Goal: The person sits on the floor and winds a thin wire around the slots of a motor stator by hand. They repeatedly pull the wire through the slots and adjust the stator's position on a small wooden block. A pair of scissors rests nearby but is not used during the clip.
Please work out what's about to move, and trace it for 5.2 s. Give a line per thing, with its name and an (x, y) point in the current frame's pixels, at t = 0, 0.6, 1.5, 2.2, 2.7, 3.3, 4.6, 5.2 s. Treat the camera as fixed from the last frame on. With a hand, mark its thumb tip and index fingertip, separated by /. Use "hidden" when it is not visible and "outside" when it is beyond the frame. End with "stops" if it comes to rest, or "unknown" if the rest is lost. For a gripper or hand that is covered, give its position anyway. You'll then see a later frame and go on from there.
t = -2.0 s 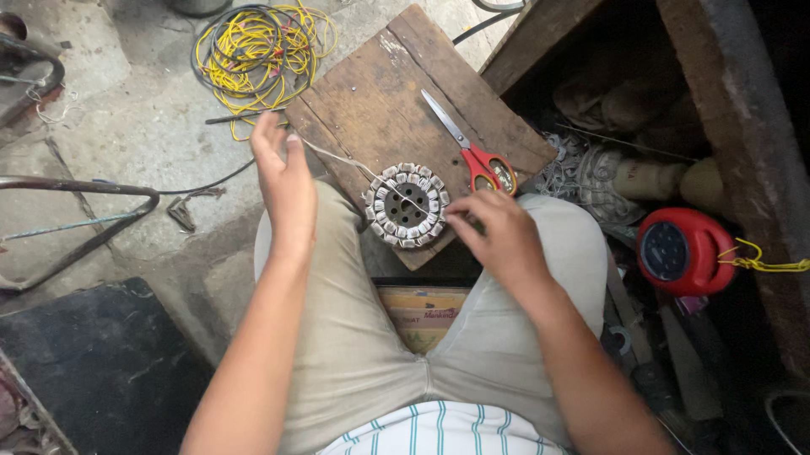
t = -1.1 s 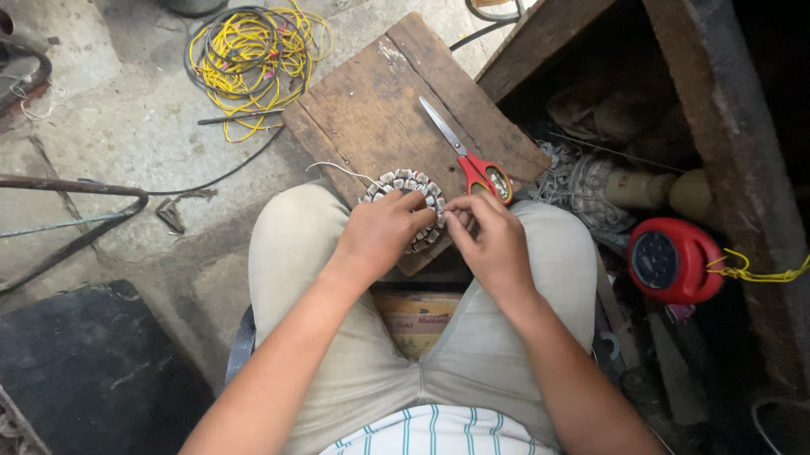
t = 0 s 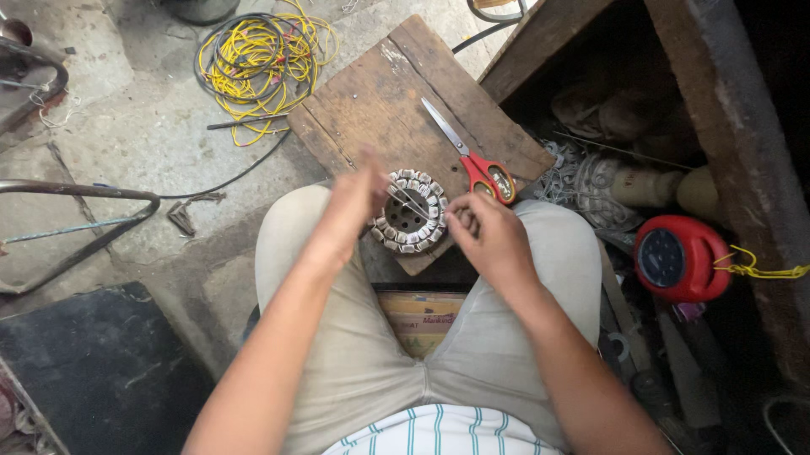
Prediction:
white binding thread: (402, 193) (359, 175) (358, 176) (358, 175) (350, 179) (362, 196) (368, 183) (368, 182)
left hand: (368, 158)/(381, 196) (426, 226)/(435, 208) (426, 229)/(427, 218) (422, 220)/(428, 213) (429, 230)/(428, 214) (436, 237)/(430, 221) stops
right hand: (449, 218)/(454, 213) (448, 202)/(444, 200) (448, 216)/(450, 209) (449, 220)/(453, 213) (447, 228)/(455, 221) (447, 244)/(458, 234) (446, 236)/(455, 221) (446, 235)/(456, 220)

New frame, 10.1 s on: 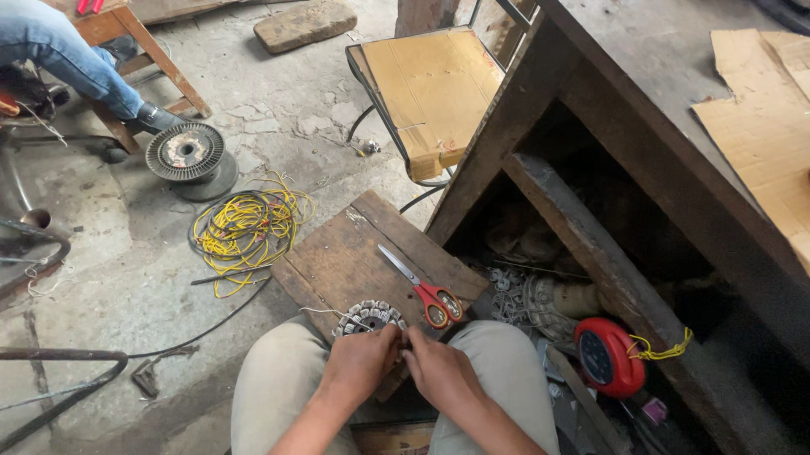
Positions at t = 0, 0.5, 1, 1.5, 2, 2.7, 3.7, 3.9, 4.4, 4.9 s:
left hand: (398, 347)/(390, 340) (392, 339)/(390, 331) (382, 338)/(389, 324) (379, 338)/(385, 332) (374, 335)/(381, 324) (290, 273)/(299, 276) (388, 338)/(387, 331) (385, 343)/(386, 335) stops
right hand: (407, 355)/(412, 341) (410, 353)/(411, 343) (412, 343)/(414, 335) (425, 329)/(422, 319) (407, 341)/(409, 332) stops

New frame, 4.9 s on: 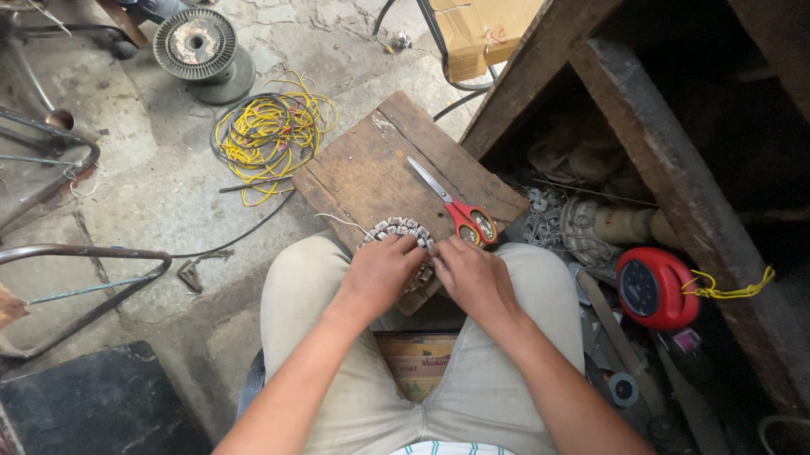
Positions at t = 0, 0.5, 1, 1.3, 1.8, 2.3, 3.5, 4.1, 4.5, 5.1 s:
white binding thread: (352, 224) (352, 224) (348, 228) (349, 227) (349, 225) (349, 223) (339, 222) (336, 224) (336, 228) (342, 229)
left hand: (414, 272)/(417, 261) (420, 268)/(414, 256) (411, 262)/(409, 252) (411, 261)/(408, 251) (411, 261)/(408, 252) (416, 264)/(414, 256) (395, 238)/(393, 231) (390, 254)/(390, 243) (384, 250)/(386, 236) (395, 271)/(402, 255)

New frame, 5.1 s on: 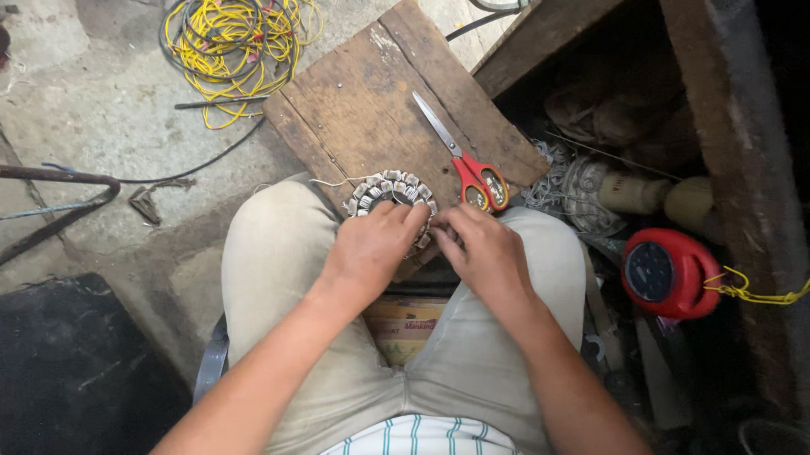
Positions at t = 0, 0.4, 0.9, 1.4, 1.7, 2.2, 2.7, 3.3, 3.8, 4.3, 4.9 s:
white binding thread: (344, 182) (348, 176) (353, 183) (360, 175) (329, 142) (335, 159) (410, 272) (405, 265) (413, 239) (351, 180) (331, 151)
left hand: (404, 238)/(414, 220) (419, 238)/(412, 215) (417, 240)/(414, 229) (282, 115)/(303, 117) (386, 188)/(387, 140) (407, 240)/(413, 212) (421, 215)/(420, 198) (418, 237)/(409, 229) (419, 225)/(411, 223) (294, 120)/(301, 99) (402, 231)/(404, 219)
right hand: (437, 235)/(441, 222) (436, 234)/(441, 224) (438, 232)/(443, 222) (434, 238)/(438, 228) (423, 244)/(427, 236) (434, 216)/(436, 212) (432, 227)/(437, 216) (433, 229)/(437, 219) (425, 243)/(431, 229) (429, 234)/(431, 225) (419, 232)/(427, 228)

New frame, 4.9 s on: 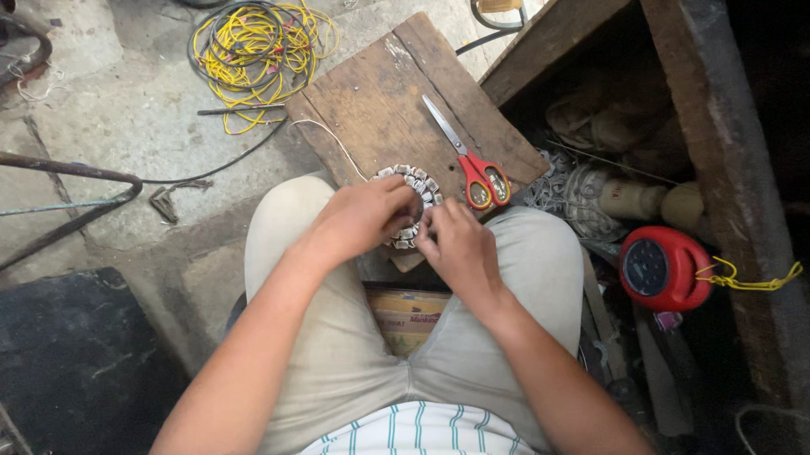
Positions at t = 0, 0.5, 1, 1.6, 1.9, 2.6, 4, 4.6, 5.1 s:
white binding thread: (342, 147) (338, 146) (340, 148) (338, 146) (332, 143) (335, 144) (327, 158) stops
left hand: (406, 222)/(408, 210) (412, 230)/(411, 221) (406, 230)/(409, 221) (410, 236)/(412, 222) (402, 211)/(396, 196) (408, 219)/(404, 204) (398, 253)/(403, 230) (409, 221)/(413, 216) (417, 225)/(418, 217)
right hand: (423, 224)/(430, 221) (440, 204)/(444, 201) (428, 230)/(431, 223) (430, 227)/(436, 219) (432, 227)/(435, 220) (431, 229)/(434, 222) (430, 223)/(433, 218) (439, 211)/(443, 204) (436, 218)/(441, 207)

